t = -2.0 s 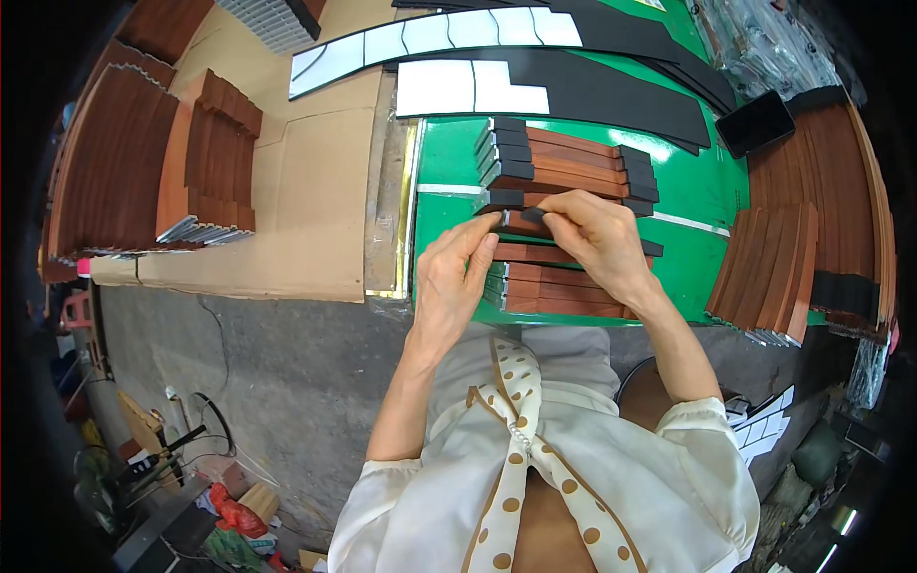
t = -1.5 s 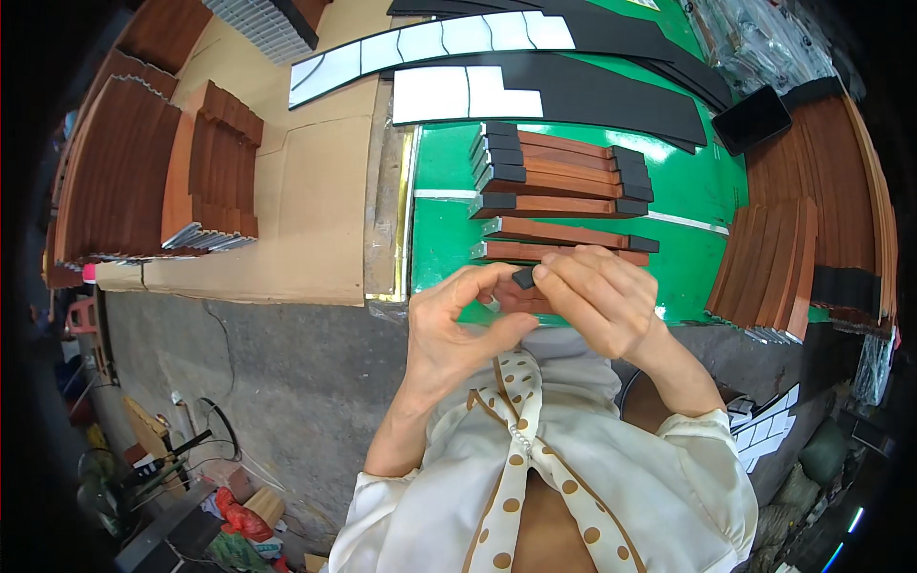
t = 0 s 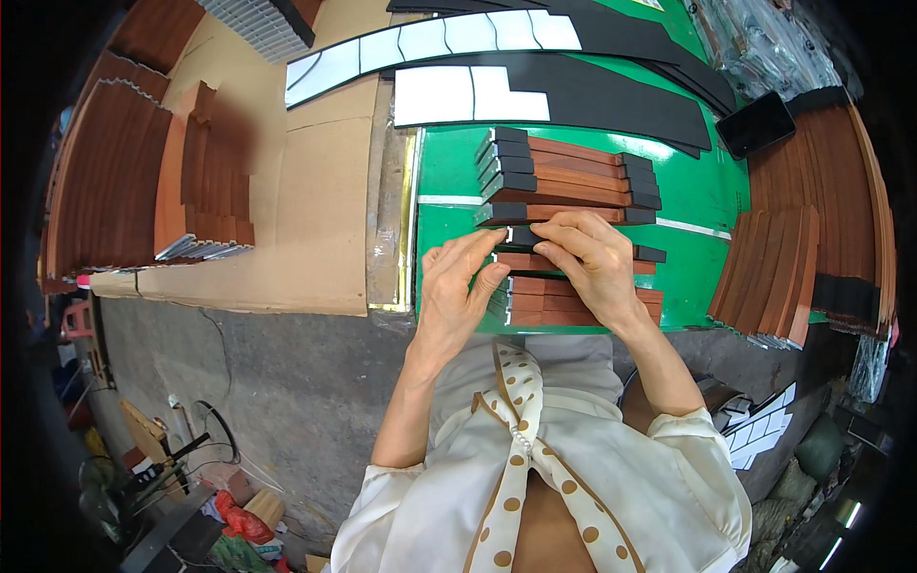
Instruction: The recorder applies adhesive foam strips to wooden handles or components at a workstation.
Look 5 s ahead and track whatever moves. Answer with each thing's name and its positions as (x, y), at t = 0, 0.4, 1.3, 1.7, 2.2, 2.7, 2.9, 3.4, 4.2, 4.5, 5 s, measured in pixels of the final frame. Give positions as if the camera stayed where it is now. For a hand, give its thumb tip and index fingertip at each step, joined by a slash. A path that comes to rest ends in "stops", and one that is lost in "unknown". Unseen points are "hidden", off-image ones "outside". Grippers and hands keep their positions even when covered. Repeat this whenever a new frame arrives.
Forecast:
reddish-brown wooden handle: (585, 245) (585, 246) (596, 248) (599, 249) (585, 243) (578, 224) stops
small black foam pad: hidden hidden hidden hidden hidden hidden hidden hidden (563, 5) (544, 18) (567, 192)
right hand: (540, 251)/(541, 230) (537, 250)/(539, 230) (558, 256)/(550, 236) (523, 249)/(527, 225) (671, 249)/(651, 239) (670, 238)/(651, 219) (697, 221)/(683, 208) (587, 61)/(581, 57) (569, 11)/(570, 12) (563, 29)/(562, 21) (588, 204)/(585, 176)

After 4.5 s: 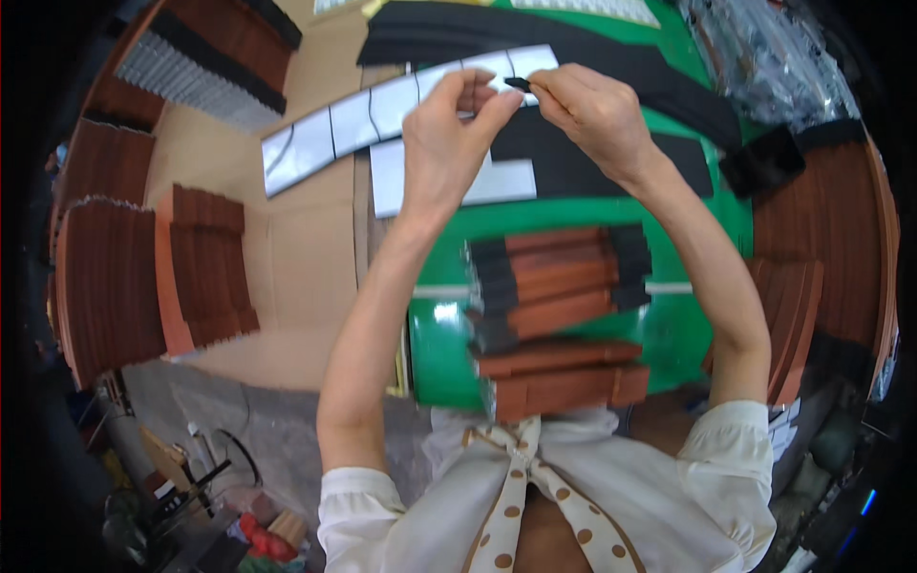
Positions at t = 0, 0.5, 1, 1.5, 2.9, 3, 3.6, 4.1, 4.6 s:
small black foam pad: (517, 83) (536, 333) (504, 349) (495, 349) (494, 348) (495, 348) (494, 349) (499, 349) (491, 367)
left hand: (513, 98)/(488, 81) (522, 344)/(518, 311) (478, 361)/(472, 338) (479, 357)/(472, 339) (485, 356)/(477, 337) (485, 356)/(477, 337) (483, 354)/(477, 338) (482, 359)/(474, 339) (482, 377)/(472, 369)
right hand: (541, 95)/(538, 86) (558, 337)/(552, 322) (522, 362)/(519, 346) (518, 356)/(511, 341) (514, 360)/(508, 344) (514, 361)/(507, 344) (514, 362)/(510, 346) (524, 355)/(520, 346) (519, 380)/(520, 356)

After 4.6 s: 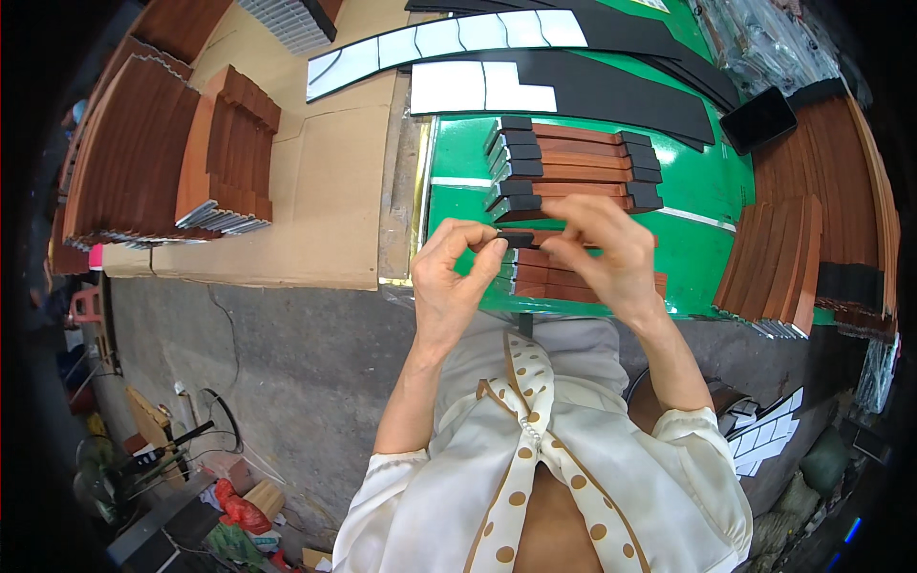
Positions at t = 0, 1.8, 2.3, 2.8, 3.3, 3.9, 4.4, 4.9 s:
right hand: (543, 250)/(546, 217) (544, 242)/(542, 222) (541, 242)/(536, 224) (539, 242)/(536, 223) (542, 243)/(537, 222) (537, 241)/(538, 225) (561, 229)/(554, 211) (546, 90)/(546, 88)

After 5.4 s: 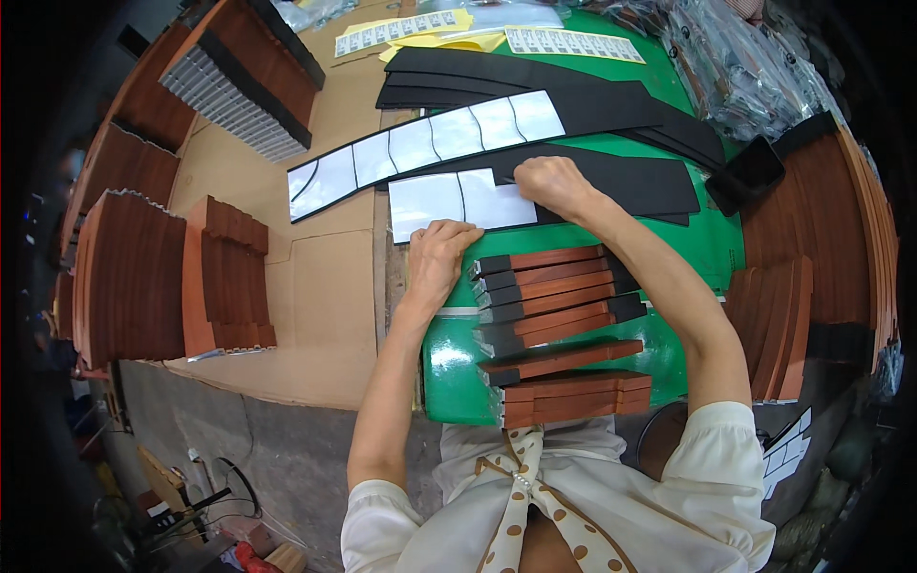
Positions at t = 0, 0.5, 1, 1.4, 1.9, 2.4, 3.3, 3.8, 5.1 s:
reddish-brown wooden handle: (565, 361) (565, 361) (565, 361) (560, 354) (555, 356) (556, 356) (561, 357) (553, 357) (569, 341)
small black foam pad: (503, 377) (503, 377) (503, 377) (483, 360) (484, 364) (486, 364) (489, 366) (487, 367) (509, 356)
small black foam pad: (504, 176) (533, 246) (645, 353) (631, 348) (621, 349) (621, 349) (629, 346) (622, 349) (631, 322)
left hand: (463, 244)/(475, 230) (524, 242)/(513, 230) (601, 356)/(614, 324) (596, 357)/(598, 337) (598, 355)/(598, 340) (598, 354)/(598, 339) (602, 354)/(613, 342) (599, 366)/(616, 352) (461, 240)/(467, 224)
right hand: (525, 183)/(528, 181) (547, 255)/(553, 249) (645, 352)/(649, 335) (640, 350)/(640, 335) (633, 347)/(633, 334) (631, 346)/(631, 333) (634, 344)/(636, 328) (628, 327)/(622, 326) (532, 186)/(530, 181)

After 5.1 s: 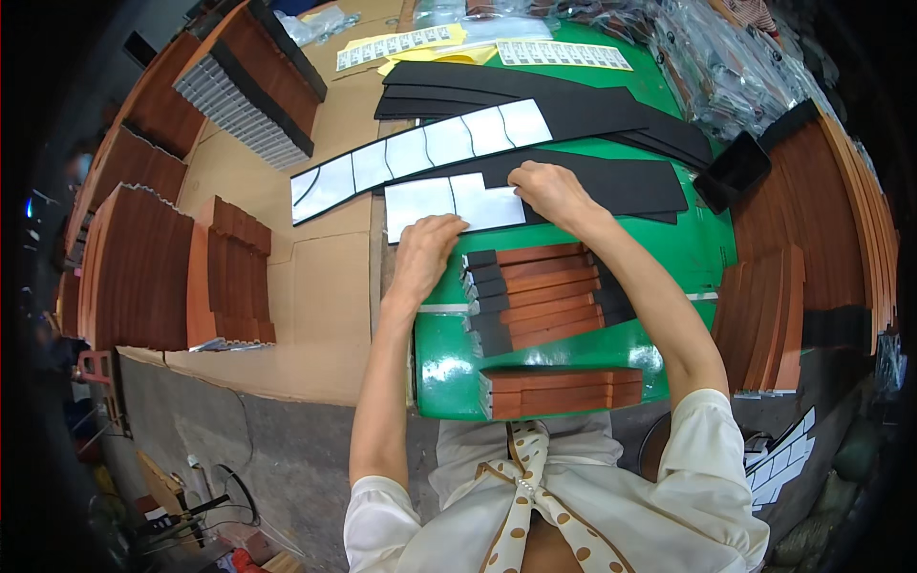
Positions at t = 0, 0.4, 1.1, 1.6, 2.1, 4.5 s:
reddish-brown wooden handle: (560, 372) (560, 372) (560, 372) (560, 372) (560, 372) (547, 359)
small black foam pad: hidden (493, 177) (505, 150) (560, 281) (662, 336) (615, 351)
left hand: (453, 241)/(458, 225) (456, 242)/(465, 230) (442, 205)/(439, 190) (527, 273)/(522, 251) (595, 374)/(605, 352) unknown
right hand: (521, 188)/(519, 183) (517, 188)/(514, 186) (525, 162)/(525, 162) (577, 285)/(574, 263) (648, 354)/(650, 340) (629, 356)/(627, 342)

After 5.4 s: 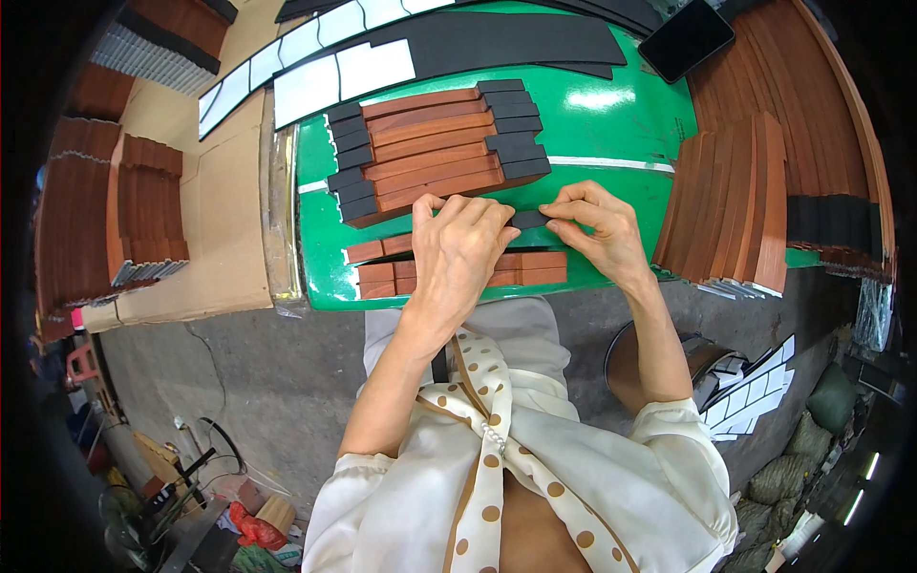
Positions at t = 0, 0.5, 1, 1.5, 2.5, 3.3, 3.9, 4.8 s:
small black foam pad: hidden hidden hidden (396, 46) (383, 103) (585, 226) (538, 247) (536, 246)
left hand: (511, 235)/(507, 215) (510, 235)/(517, 221) (342, 161)/(347, 129) (351, 124)/(361, 107) (363, 112)/(365, 98) (509, 285)/(512, 258) stops
right hand: (550, 227)/(546, 209) (549, 208)/(548, 207) (523, 91)/(521, 78) (418, 46)/(417, 45) (424, 114)/(416, 95) (587, 242)/(579, 226) (558, 257)/(556, 238) (557, 254)/(553, 237)

